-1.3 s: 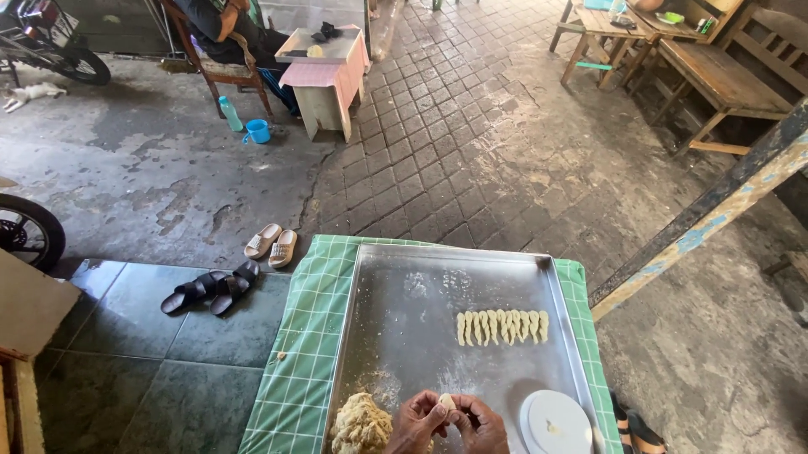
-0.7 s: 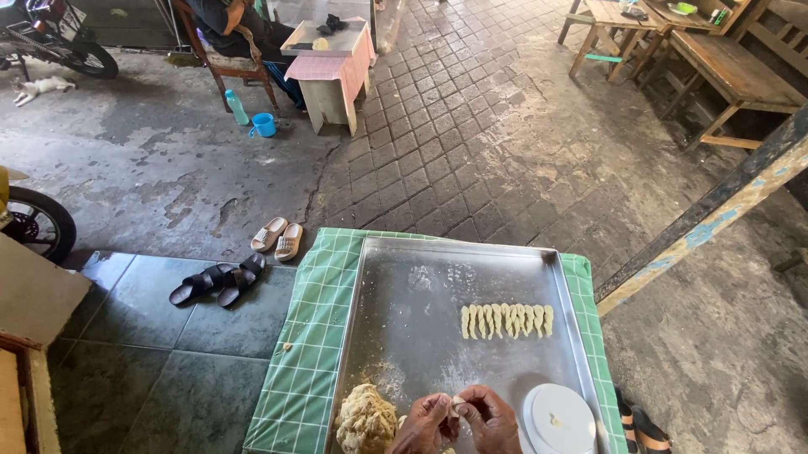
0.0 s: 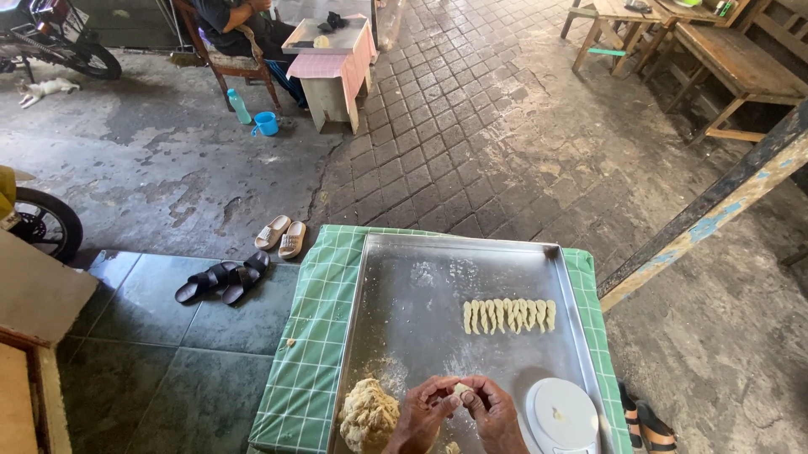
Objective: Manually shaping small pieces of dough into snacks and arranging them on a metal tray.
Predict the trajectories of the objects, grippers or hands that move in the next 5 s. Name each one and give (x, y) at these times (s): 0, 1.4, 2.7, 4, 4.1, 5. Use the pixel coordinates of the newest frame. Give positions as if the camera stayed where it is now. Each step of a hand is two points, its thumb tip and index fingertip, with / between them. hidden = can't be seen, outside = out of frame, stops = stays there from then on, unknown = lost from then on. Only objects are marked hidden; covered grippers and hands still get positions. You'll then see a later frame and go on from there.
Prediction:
left hand: (460, 396)/(463, 381) (453, 384)/(463, 395) (448, 392)/(459, 404) (457, 391)/(454, 420) (457, 393)/(455, 417) (444, 388)/(458, 419)
right hand: (464, 394)/(458, 386) (466, 389)/(458, 391) (460, 394)/(456, 404) (466, 389)/(464, 386) (470, 390)/(458, 382) (459, 396)/(465, 391)

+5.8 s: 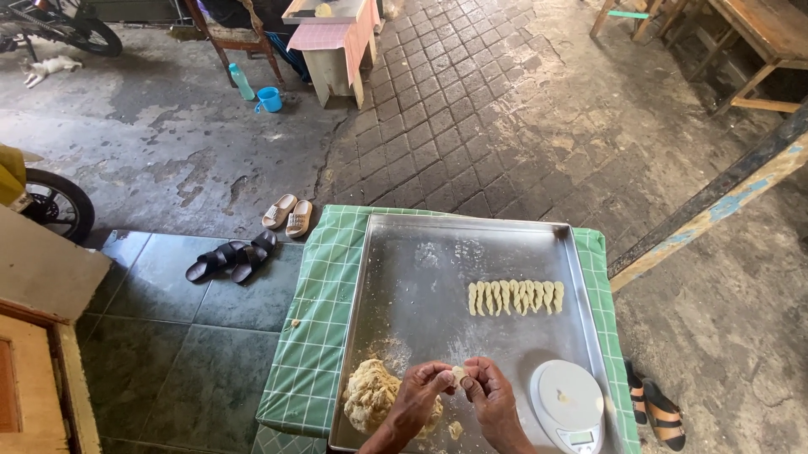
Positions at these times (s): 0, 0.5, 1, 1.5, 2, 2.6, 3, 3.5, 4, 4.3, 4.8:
right hand: (462, 378)/(461, 366) (471, 373)/(465, 395) (465, 378)/(459, 380) (472, 374)/(462, 365) (460, 381)/(458, 380) (466, 372)/(458, 370) (462, 379)/(458, 370) (467, 374)/(460, 374) (466, 379)/(458, 367) (460, 382)/(460, 376) (472, 374)/(465, 361)

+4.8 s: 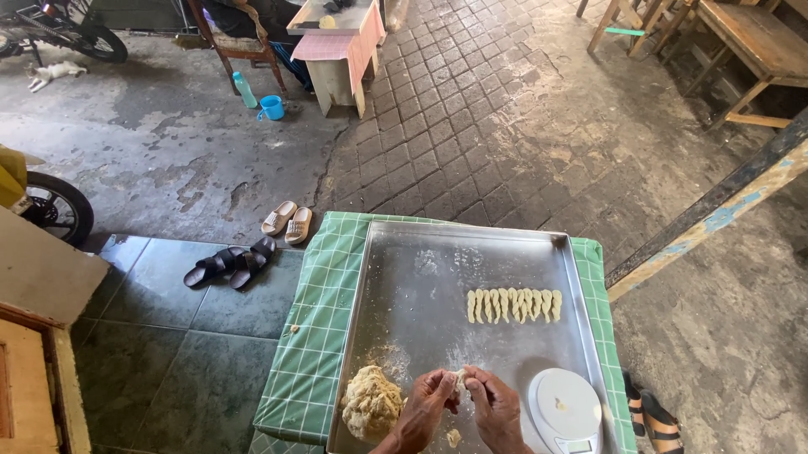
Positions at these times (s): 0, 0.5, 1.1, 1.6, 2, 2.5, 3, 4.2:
left hand: (453, 372)/(457, 395) (455, 375)/(462, 392) (455, 381)/(458, 402) (455, 376)/(460, 387) (464, 385)/(472, 394) (461, 377)/(457, 386) (451, 370)/(457, 390) (457, 389)/(459, 391)
right hand: (471, 380)/(465, 367) (462, 394)/(461, 391) (468, 383)/(467, 380) (464, 385)/(460, 383) (464, 387)/(465, 387) (466, 384)/(458, 376) (459, 390)/(466, 373) (467, 383)/(465, 404)

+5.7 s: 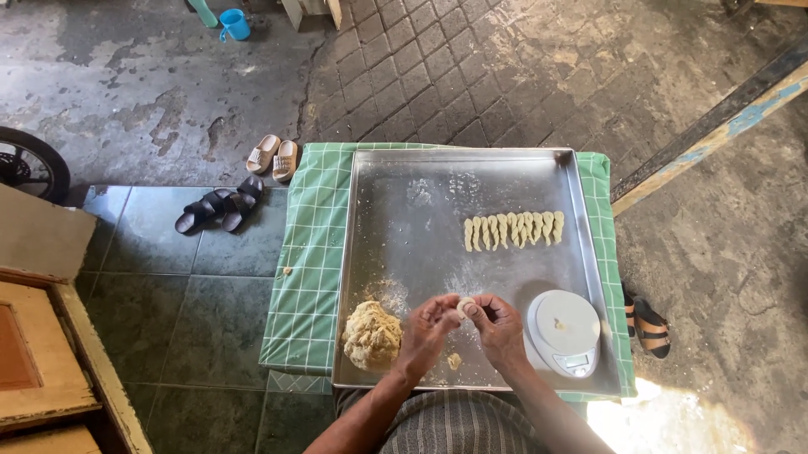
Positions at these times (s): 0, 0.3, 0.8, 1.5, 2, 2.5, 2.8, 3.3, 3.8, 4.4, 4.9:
left hand: (459, 314)/(462, 299) (453, 304)/(467, 313) (453, 305)/(461, 317) (458, 312)/(470, 280) (405, 299)/(436, 241) (412, 307)/(424, 250) (395, 310)/(416, 246) (427, 315)/(443, 257) (414, 329)/(448, 267) (425, 320)/(443, 266) (408, 322)/(434, 260)
right hand: (466, 307)/(464, 309) (466, 305)/(467, 297) (463, 312)/(464, 332) (471, 295)/(485, 255) (446, 321)/(466, 265) (431, 426)/(428, 331) (426, 394)/(440, 298) (436, 440)/(451, 358) (455, 343)/(493, 292) (428, 431)/(436, 341) (425, 332)/(477, 294)

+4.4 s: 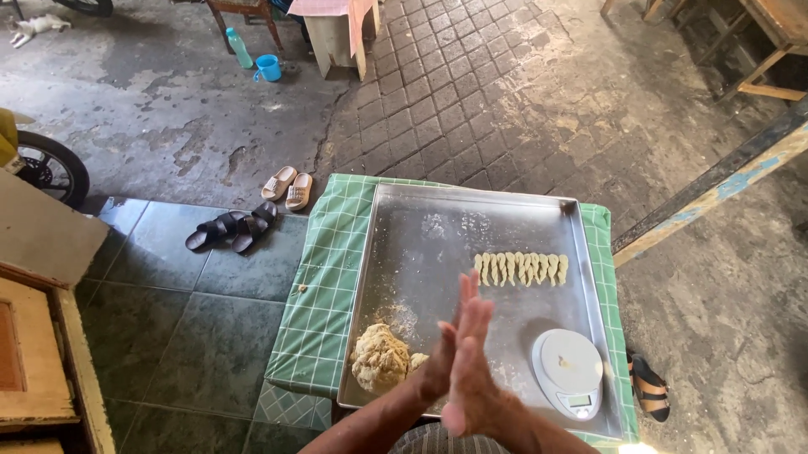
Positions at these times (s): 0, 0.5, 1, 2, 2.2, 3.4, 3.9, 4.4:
left hand: (451, 328)/(469, 280) (436, 327)/(460, 275) (422, 318)/(442, 262) (447, 328)/(471, 279) (424, 323)/(437, 269) (437, 326)/(461, 275) (438, 317)/(461, 271) (421, 307)/(450, 266)
right hand: (455, 423)/(468, 337) (452, 337)/(505, 300) (454, 378)/(466, 286) (475, 377)/(493, 303) (486, 293)/(447, 274) (474, 339)/(463, 286) (455, 380)/(478, 309) (460, 329)/(488, 268)

